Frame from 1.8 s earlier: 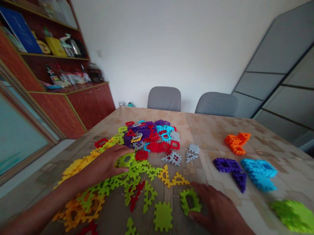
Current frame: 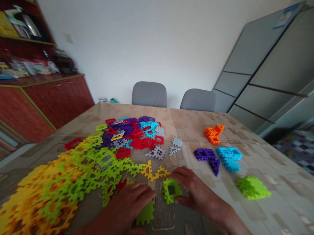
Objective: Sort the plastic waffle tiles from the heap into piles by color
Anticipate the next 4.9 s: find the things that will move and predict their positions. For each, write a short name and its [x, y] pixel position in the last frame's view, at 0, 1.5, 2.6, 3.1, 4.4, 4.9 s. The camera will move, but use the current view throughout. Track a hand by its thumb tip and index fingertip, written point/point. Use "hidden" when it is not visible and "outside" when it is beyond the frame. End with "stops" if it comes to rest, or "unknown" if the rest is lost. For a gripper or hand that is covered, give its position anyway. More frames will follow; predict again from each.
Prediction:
green square frame tile: [105, 159] [105, 159] [166, 191] [171, 195] stops
yellow waffle tile: hidden hidden hidden hidden [70, 159] [55, 167]
left hand: outside/[158, 197] [105, 163]/[111, 152] [157, 194]/[171, 172] [127, 202]/[142, 186] [81, 158]/[82, 160] [69, 166]/[74, 157]
right hand: [176, 201]/[166, 183] [178, 211]/[166, 182] [171, 205]/[164, 180] [172, 212]/[166, 185] [180, 209]/[165, 181] [181, 210]/[165, 182]

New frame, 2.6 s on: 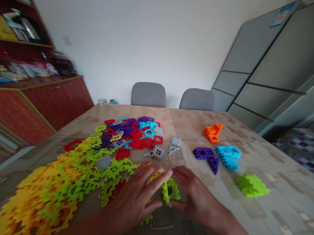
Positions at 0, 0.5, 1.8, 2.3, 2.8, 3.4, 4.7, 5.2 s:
green square frame tile: [165, 190] [171, 194] [171, 194] [171, 194] [171, 194] [171, 194] hidden hidden
green square frame tile: hidden hidden [84, 169] [84, 169] [86, 170] [132, 186] [169, 193] [169, 193]
yellow waffle tile: hidden hidden [69, 160] [54, 169] [31, 177] hidden hidden hidden
left hand: [156, 193]/[169, 171] [126, 201]/[141, 185] [80, 159]/[81, 161] [68, 167]/[73, 159] [90, 172]/[99, 159] [134, 179]/[140, 156] [133, 174]/[139, 167] [58, 194]/[66, 174]
right hand: [170, 204]/[163, 179] [171, 211]/[165, 184] [180, 208]/[165, 180] [181, 208]/[165, 182] [177, 210]/[164, 181] [169, 191]/[164, 179] [179, 211]/[169, 183] [180, 204]/[166, 183]

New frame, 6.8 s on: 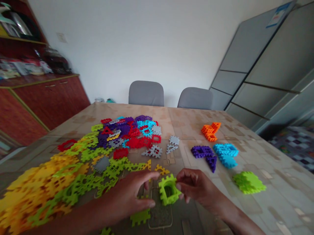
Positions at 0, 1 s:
right hand: [173, 185]/[176, 188] [169, 213]/[161, 183]

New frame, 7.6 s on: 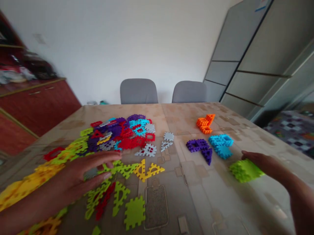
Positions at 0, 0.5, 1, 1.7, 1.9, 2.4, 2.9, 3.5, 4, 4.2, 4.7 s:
solid green square tile: [135, 212] [135, 212] hidden hidden hidden hidden hidden [111, 196] [90, 215] stops
green triangle tile: [120, 197] [120, 197] [120, 197] [118, 193] [117, 192] [120, 192] [108, 213] outside outside stops
green triangle tile: hidden outside outside [108, 227] [100, 233] [104, 231] outside outside hidden hidden hidden
left hand: [110, 170]/[121, 157] [48, 219]/[62, 194] outside [90, 231]/[108, 227] outside/[108, 226] [101, 234]/outside [82, 218]/[92, 211] [74, 208]/[89, 202] [86, 214]/[100, 199] [94, 233]/[108, 212] [81, 208]/[95, 194]

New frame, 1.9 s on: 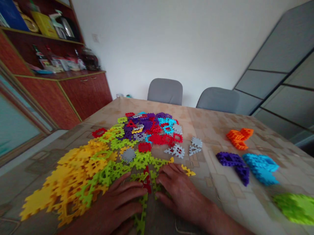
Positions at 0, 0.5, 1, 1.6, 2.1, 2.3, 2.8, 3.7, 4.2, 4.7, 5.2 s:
solid green square tile: hidden hidden hidden [178, 186] [173, 197] stops
green triangle tile: [154, 182] [156, 183] [155, 201] [139, 218] [134, 216] [134, 216] [134, 216] [134, 216] [134, 216] [134, 216] hidden
green triangle tile: hidden hidden [137, 183] [137, 183] [137, 183] [137, 183] [137, 183] [127, 169] [139, 186] [141, 196] [144, 206]
left hand: [127, 213]/[145, 212] [136, 217]/[142, 220] [127, 196]/[135, 193] [121, 184]/[133, 183] [125, 193]/[138, 184] [132, 213]/[147, 198] [123, 187]/[134, 178] [125, 184]/[129, 162] [130, 202]/[137, 170] [127, 202]/[136, 182] [125, 216]/[139, 187]
right hand: [155, 194]/[157, 188] [161, 190]/[156, 183] [156, 211]/[152, 192] [144, 212]/[139, 207] [168, 171]/[159, 158] [165, 174]/[158, 162] [170, 174]/[159, 169] [146, 213]/[148, 224] [155, 198]/[148, 196] [151, 203]/[150, 206] [153, 222]/[147, 199]

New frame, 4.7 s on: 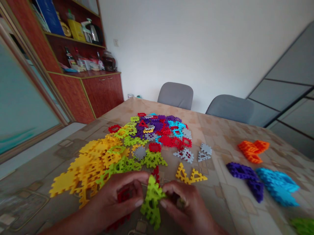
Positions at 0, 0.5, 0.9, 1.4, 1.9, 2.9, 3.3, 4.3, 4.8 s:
green triangle tile: [154, 193] [153, 203] [152, 205] [155, 203] [156, 203] [156, 203] [156, 203] hidden hidden
green triangle tile: hidden hidden hidden hidden [121, 169] [120, 173] [143, 190] [156, 202] [157, 203]
left hand: [141, 196]/[150, 179] [134, 210]/[149, 184] [139, 221]/[158, 178] [148, 217]/[161, 182] [123, 175]/[130, 161] [124, 176]/[126, 173] [145, 202]/[146, 198] [114, 175]/[122, 163] [115, 193]/[124, 179]
right hand: [162, 201]/[160, 204] [161, 221]/[156, 197] [162, 223]/[151, 194] [162, 228]/[151, 201] [169, 212]/[159, 200] [175, 193]/[166, 188] [183, 182]/[175, 176] [165, 229]/[154, 196] [169, 211]/[155, 193]

